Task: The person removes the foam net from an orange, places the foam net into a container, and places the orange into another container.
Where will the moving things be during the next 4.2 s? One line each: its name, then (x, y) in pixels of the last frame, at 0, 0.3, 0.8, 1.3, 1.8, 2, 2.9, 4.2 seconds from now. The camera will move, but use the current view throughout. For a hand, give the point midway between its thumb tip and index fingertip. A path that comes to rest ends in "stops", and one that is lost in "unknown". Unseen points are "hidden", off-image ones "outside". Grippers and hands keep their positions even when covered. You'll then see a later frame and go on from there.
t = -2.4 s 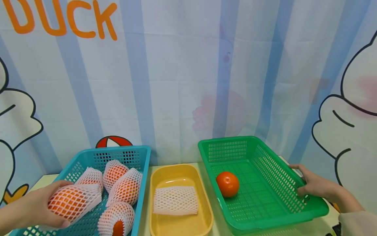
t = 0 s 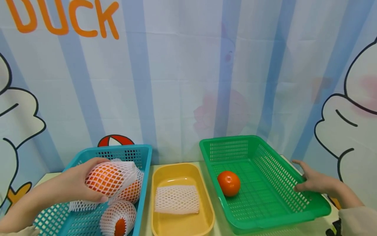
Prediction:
orange: (104, 180) (107, 179) (110, 179) (114, 177) (119, 175) (122, 175) (130, 174) (144, 174)
white foam net: (111, 180) (114, 179) (116, 178) (121, 176) (126, 174) (128, 174) (136, 173) (151, 174)
left hand: (115, 173) (118, 172) (121, 171) (125, 170) (130, 168) (131, 168) (139, 167) (151, 166)
right hand: (285, 170) (284, 168) (286, 164) (279, 160) (274, 159) (272, 158) (260, 155) (242, 156)

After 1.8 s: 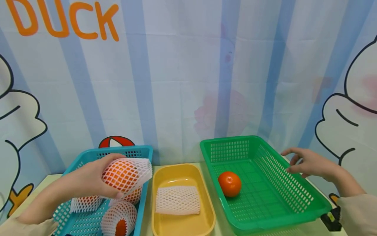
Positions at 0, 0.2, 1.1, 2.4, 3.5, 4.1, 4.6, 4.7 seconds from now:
orange: (120, 176) (123, 176) (130, 175) (145, 175) (158, 173) (162, 174) (168, 174) (169, 175)
white foam net: (127, 175) (129, 175) (137, 174) (151, 175) (164, 173) (169, 173) (174, 174) (176, 174)
left hand: (130, 170) (132, 169) (140, 168) (152, 167) (164, 167) (169, 168) (174, 169) (174, 169)
right hand: (275, 159) (273, 158) (260, 156) (243, 156) (221, 157) (209, 160) (201, 164) (199, 165)

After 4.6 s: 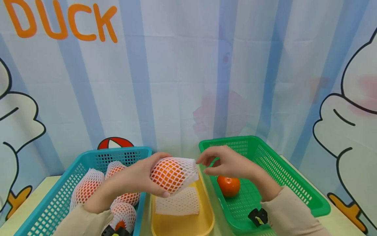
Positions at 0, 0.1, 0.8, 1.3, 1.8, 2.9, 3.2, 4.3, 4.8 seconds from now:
orange: (167, 175) (168, 175) (173, 176) (178, 178) (182, 177) (187, 174) (190, 173) (209, 159) (219, 152)
white foam net: (173, 174) (175, 175) (177, 176) (179, 176) (180, 176) (180, 173) (181, 172) (179, 169) (180, 169)
left hand: (172, 169) (173, 170) (175, 172) (179, 172) (181, 171) (177, 171) (175, 172) (170, 166) (171, 165)
right hand: (199, 164) (197, 165) (192, 167) (186, 172) (183, 176) (187, 171) (190, 168) (207, 153) (216, 147)

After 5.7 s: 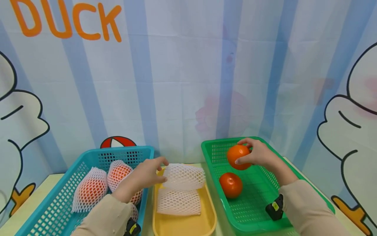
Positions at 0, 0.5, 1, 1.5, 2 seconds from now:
orange: (240, 157) (242, 162) (249, 173) (249, 177) (248, 177)
left hand: (170, 169) (164, 166) (152, 167) (143, 171) (136, 176)
right hand: (232, 149) (234, 156) (239, 166) stops

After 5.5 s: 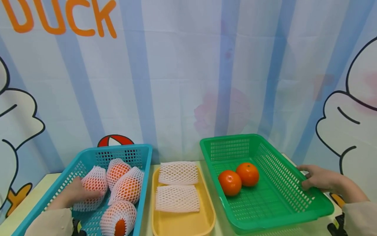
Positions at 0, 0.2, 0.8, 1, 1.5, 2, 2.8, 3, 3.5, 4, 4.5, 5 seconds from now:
orange in white foam net: (92, 187) (92, 186) (89, 183) (87, 181) (86, 177) (90, 172) (101, 166) (104, 166) (113, 166) (123, 167) (133, 172) (140, 175)
left hand: (101, 180) (100, 179) (97, 176) (96, 174) (94, 171) (96, 167) (107, 161) (110, 161) (120, 162) (131, 164) (140, 167) (146, 170)

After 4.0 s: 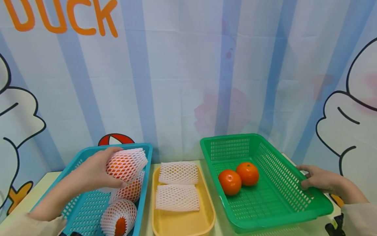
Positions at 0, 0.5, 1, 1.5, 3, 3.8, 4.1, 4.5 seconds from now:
orange in white foam net: (124, 166) (134, 170) (141, 173) (146, 175) (163, 182) (171, 185) (175, 186) (179, 188)
left hand: (132, 163) (140, 166) (146, 169) (151, 171) (166, 177) (173, 178) (176, 179) (180, 180)
right hand: (291, 173) (290, 173) (290, 173) (284, 165) (241, 163) (222, 168) (216, 170) (210, 172)

